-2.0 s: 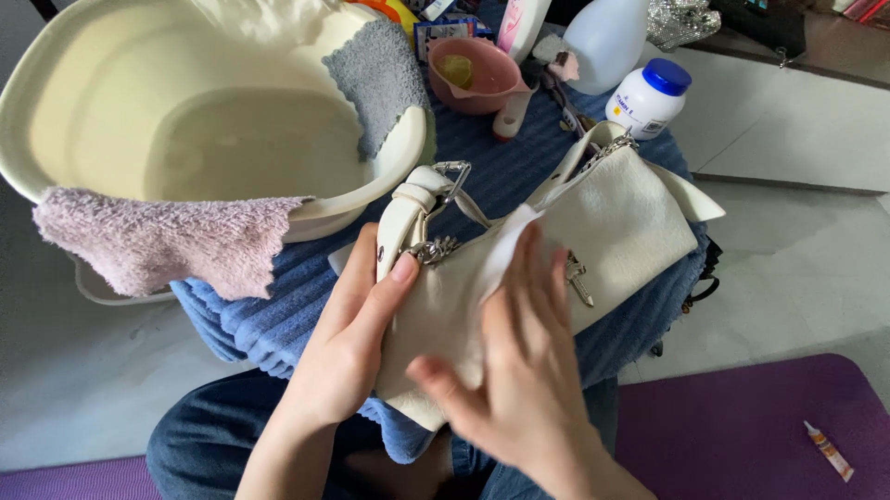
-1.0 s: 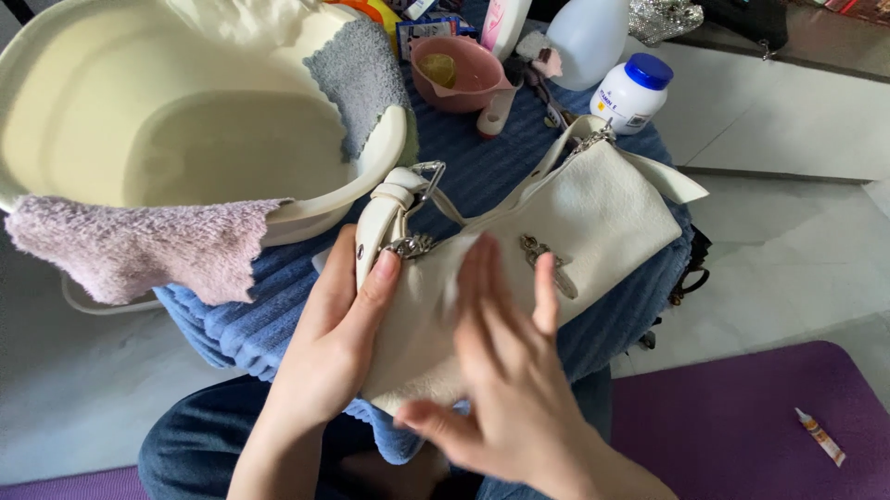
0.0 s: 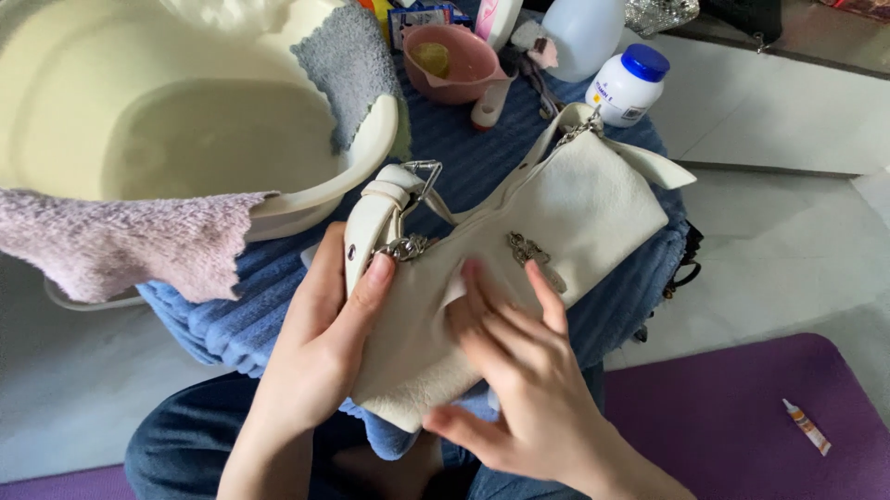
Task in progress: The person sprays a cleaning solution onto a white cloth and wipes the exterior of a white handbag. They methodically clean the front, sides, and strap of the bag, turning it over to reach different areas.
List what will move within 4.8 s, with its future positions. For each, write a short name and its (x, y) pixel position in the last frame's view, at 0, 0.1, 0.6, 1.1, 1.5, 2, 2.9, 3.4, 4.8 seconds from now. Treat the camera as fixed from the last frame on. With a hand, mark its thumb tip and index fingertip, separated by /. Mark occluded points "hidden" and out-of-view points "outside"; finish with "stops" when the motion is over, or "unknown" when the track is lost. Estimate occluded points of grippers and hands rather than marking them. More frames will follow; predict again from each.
white cleaning wipe: (452, 303) (454, 317) (526, 226) (438, 344) (498, 311) (544, 322) (433, 363) (383, 397) (411, 393)
left hand: (388, 261)/(390, 266) (398, 270)/(390, 266) (441, 305)/(424, 243) (414, 275)/(388, 200) (409, 266)/(383, 192) (407, 267)/(378, 189) (405, 262)/(379, 188) (404, 265)/(375, 190) (396, 266)/(370, 218)
right hand: (426, 416)/(444, 295) (437, 423)/(443, 301) (458, 307)/(510, 219) outside/(414, 328) (481, 392)/(477, 315) (539, 372)/(524, 315) (447, 392)/(436, 331) (396, 464)/(386, 369) (431, 391)/(414, 380)

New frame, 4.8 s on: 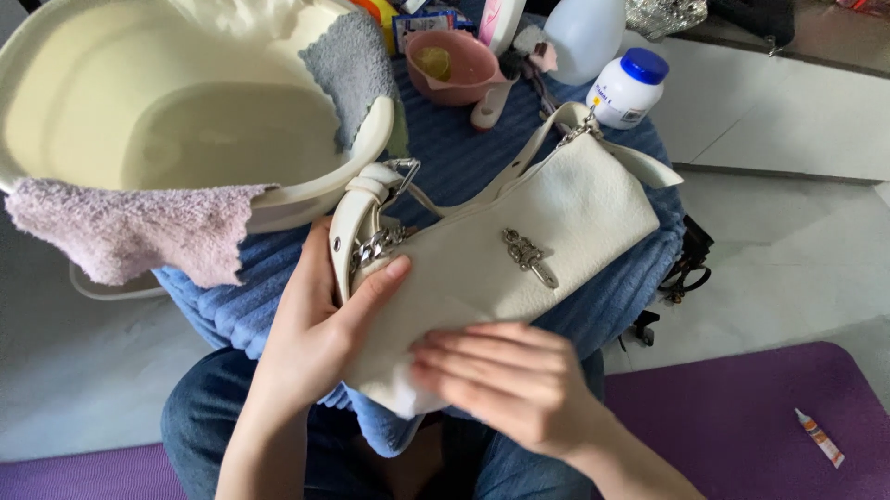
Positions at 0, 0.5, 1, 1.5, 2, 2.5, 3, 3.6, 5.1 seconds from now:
white cleaning wipe: (410, 382) (428, 330) (463, 315) (569, 333) (591, 330) (592, 284) (599, 216) (582, 200) (581, 204)
left hand: (398, 259)/(374, 214) (397, 256)/(371, 216) (400, 259)/(378, 214) (397, 263)/(376, 216) (388, 262)/(368, 216) (389, 266)/(369, 219) (393, 268)/(367, 207) (392, 269)/(367, 210) (377, 254)/(385, 233)
right hand: (430, 381)/(413, 369) (419, 381)/(424, 296) (483, 340)/(460, 300) (574, 316)/(549, 289) (560, 274)/(547, 211) (540, 260)/(531, 195) (595, 214)/(588, 169) (571, 246)/(554, 182) (547, 278)/(545, 208)

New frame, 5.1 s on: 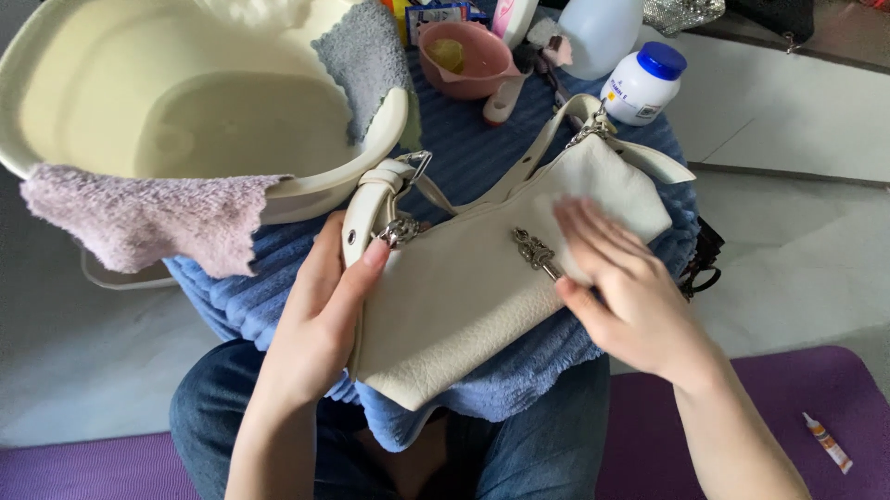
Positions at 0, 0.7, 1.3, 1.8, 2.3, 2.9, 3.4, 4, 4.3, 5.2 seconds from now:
white leather handbag: (503, 264) (531, 263) (537, 264) (541, 254) (551, 255) (564, 246) (534, 229) (485, 232) (499, 221) (693, 174)
white cleaning wipe: (591, 201) (541, 299) (555, 271) (581, 166) (589, 173) (657, 153) (642, 179) (634, 199) (659, 252) (869, 193)
left hand: (385, 248)/(393, 226) (429, 301)/(430, 275) (432, 334)/(422, 298) (447, 354)/(433, 311) (442, 351)/(434, 311) (453, 343)/(439, 285) (447, 297)/(457, 246) (491, 340)/(517, 336) (521, 354)/(538, 351) (644, 465)/(668, 393)
right hand: (555, 275)/(554, 205) (555, 268)/(536, 231) (541, 256)/(520, 228) (588, 212)/(571, 153) (598, 200)/(583, 149) (680, 128)/(662, 102) (571, 190)/(567, 137) (596, 183)/(597, 145) (640, 184)/(643, 177) (759, 97)/(754, 44)

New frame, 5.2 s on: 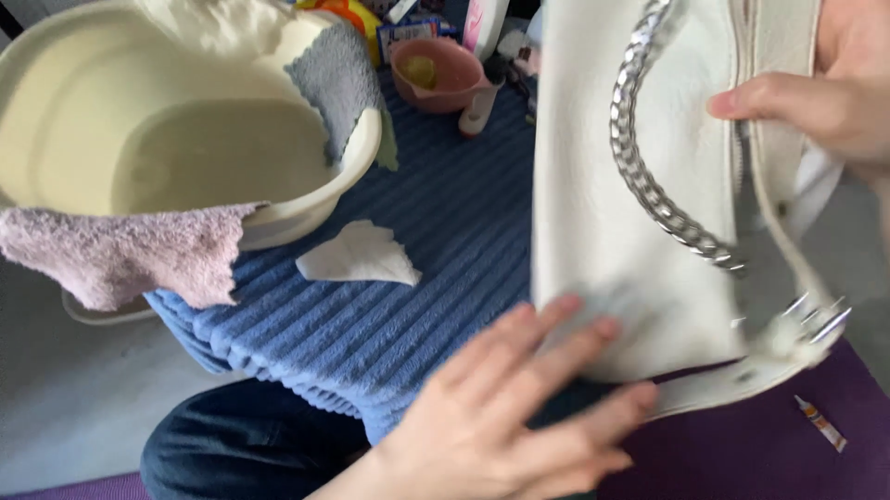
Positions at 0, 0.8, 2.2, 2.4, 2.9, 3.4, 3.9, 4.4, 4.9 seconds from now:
white leather handbag: (654, 181) (589, 268) (504, 269) (522, 261) (517, 266) (518, 249) (519, 253) (511, 268) (505, 270)
white cleaning wipe: (818, 187) hidden (580, 241) (608, 139) (567, 149) (476, 249) (481, 239) (503, 233) (488, 268)
left hand: (625, 462)/(642, 392) (503, 311)/(465, 313) (442, 265)/(426, 258) (452, 279)/(429, 244) (458, 282)/(438, 227) (445, 281)/(426, 225) (432, 301)/(427, 247) (406, 312)/(406, 257) (377, 315)/(391, 258)
right hand: (712, 103)/(703, 54) (641, 181)/(611, 188) (565, 199)/(547, 185) (555, 61)/(539, 58) (530, 130)/(535, 98) (460, 320)/(471, 285) (472, 307)/(476, 294) (496, 315)/(480, 288) (488, 330)/(457, 302)

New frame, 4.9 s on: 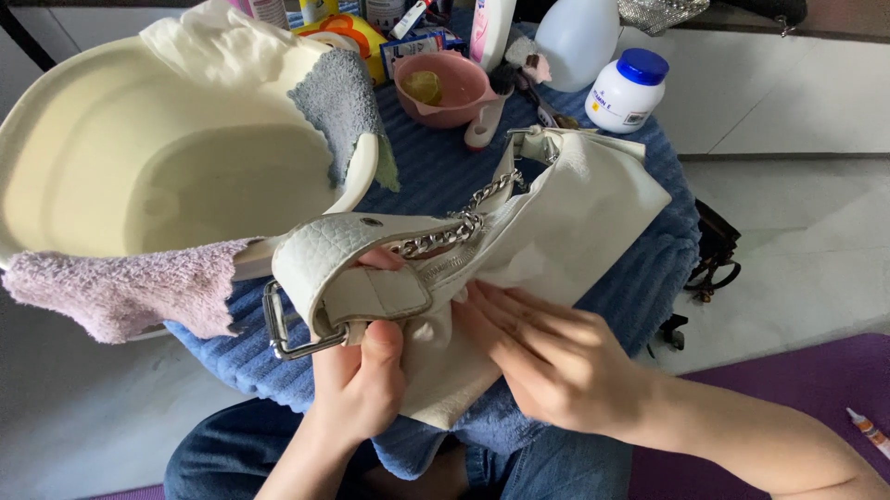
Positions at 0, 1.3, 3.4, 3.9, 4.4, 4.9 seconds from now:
white leather handbag: (508, 278) (511, 284) hidden hidden hidden (520, 303)
white cleaning wipe: (494, 275) (537, 267) (575, 146) (622, 172) (627, 152) (638, 236)
left hand: (378, 325)/(396, 267) (395, 367)/(407, 294) unknown
right hand: (495, 337)/(462, 309) (501, 374)/(496, 295) (583, 189)/(546, 165) (631, 232)/(593, 200) (613, 204)/(597, 167) (639, 255)/(606, 221)

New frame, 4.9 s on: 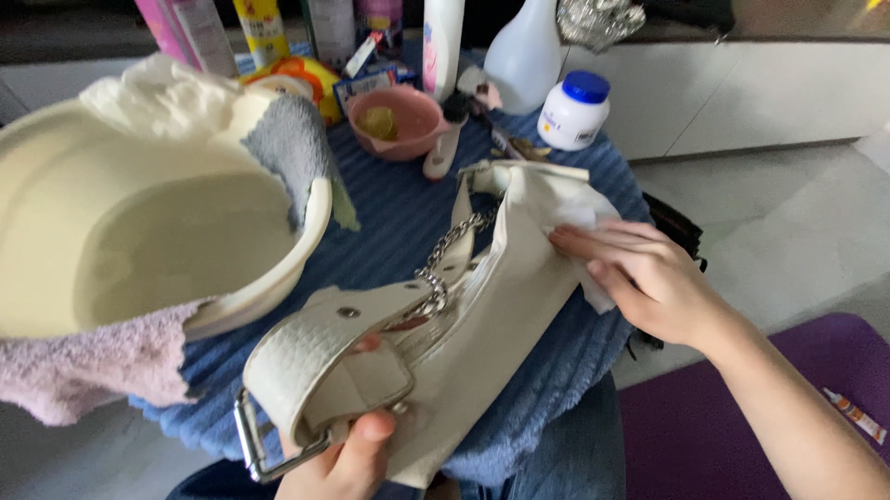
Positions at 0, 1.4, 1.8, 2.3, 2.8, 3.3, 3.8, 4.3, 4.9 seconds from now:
white leather handbag: (480, 319) (471, 322) (468, 325) (461, 324) (463, 325) (455, 325) (448, 321) (443, 316) (449, 312)
white cleaning wipe: (587, 243) (573, 252) (588, 209) (564, 263) (583, 224) (580, 221) (518, 299) (506, 308) (489, 324)
left hand: (384, 422)/(358, 366) (341, 398)/(333, 339) (339, 397)/(332, 343) (341, 403)/(320, 344) (334, 397)/(326, 342) (317, 365)/(310, 328) (309, 353)/(303, 319) (307, 342)/(306, 312) (375, 343)/(311, 326)
right hand: (590, 260)/(557, 232) (561, 299)/(542, 242) (574, 224)/(581, 180) (556, 305)/(546, 253) (584, 243)/(571, 196) (582, 231)/(586, 203) (538, 316)/(521, 281) (519, 327)/(504, 281) (518, 332)/(490, 291)

